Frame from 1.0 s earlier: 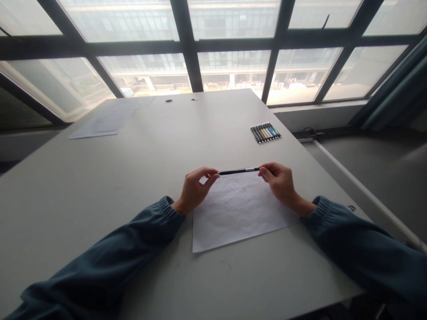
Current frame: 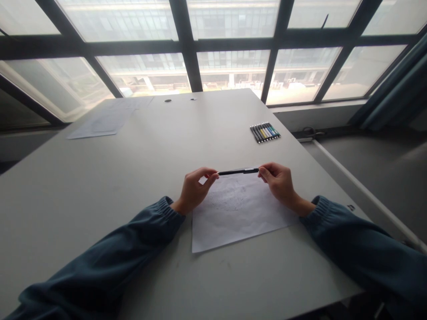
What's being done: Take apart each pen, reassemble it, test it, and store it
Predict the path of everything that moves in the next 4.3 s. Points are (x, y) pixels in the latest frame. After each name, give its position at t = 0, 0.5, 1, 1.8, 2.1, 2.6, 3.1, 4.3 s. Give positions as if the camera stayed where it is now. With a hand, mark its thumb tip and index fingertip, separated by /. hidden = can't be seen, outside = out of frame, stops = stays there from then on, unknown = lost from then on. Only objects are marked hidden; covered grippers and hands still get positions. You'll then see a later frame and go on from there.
left hand: (219, 176)/(217, 175) (219, 175)/(217, 176) (218, 175)/(217, 178) (218, 175)/(217, 180) (218, 175)/(217, 181) (218, 175)/(217, 182) stops

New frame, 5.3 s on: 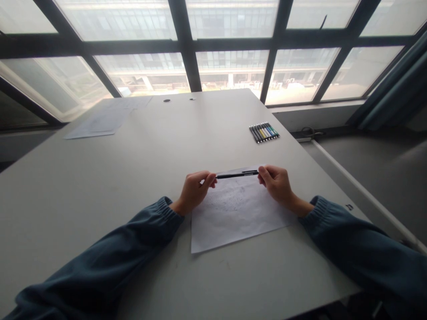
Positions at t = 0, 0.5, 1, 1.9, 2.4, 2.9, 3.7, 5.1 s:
black pen barrel: (238, 174) (237, 174) (236, 182) (239, 181) (239, 182) (241, 179) (241, 179) (253, 170)
left hand: (216, 174)/(215, 186) (216, 174)/(214, 187) (216, 176)/(215, 185) (221, 185)/(221, 184) (220, 186)/(215, 192) (220, 182)/(220, 183) (220, 183)/(223, 176) (219, 179)/(222, 178)
right hand: (259, 167)/(261, 182) (261, 166)/(260, 181) (244, 188)/(243, 180) (249, 180)/(246, 181) (249, 181)/(247, 179) (249, 180)/(248, 178) (249, 180)/(248, 178) (262, 170)/(260, 168)

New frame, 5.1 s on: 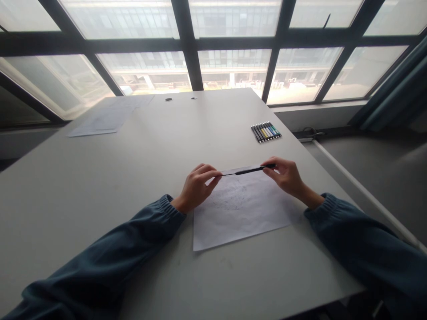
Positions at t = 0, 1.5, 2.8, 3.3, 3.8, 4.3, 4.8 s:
black pen barrel: (255, 169) (243, 174) stops
thin ink refill: (231, 173) (235, 184) (244, 183) stops
left hand: (221, 178)/(223, 177) (226, 185)/(228, 186) (222, 177)/(222, 175) (219, 180)/(225, 177) (221, 179)/(225, 175) (226, 187)/(225, 186) (224, 185)/(223, 187)
right hand: (264, 170)/(262, 167) (255, 174)/(251, 171) (254, 179)/(253, 181) (255, 177)/(254, 181) (255, 176)/(255, 180) (255, 178)/(254, 181) (254, 182)/(255, 185)

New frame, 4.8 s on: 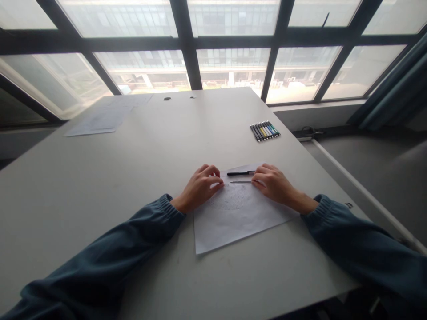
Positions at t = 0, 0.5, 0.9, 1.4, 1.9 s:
left hand: (223, 184)/(223, 186) (223, 181)/(222, 182) (224, 182)/(224, 183) (225, 184)/(225, 185) (217, 173)/(219, 170)
right hand: (254, 181)/(254, 184) (253, 180)/(253, 183) (251, 181)/(251, 184) (246, 185)/(246, 188) (248, 182)/(247, 185)

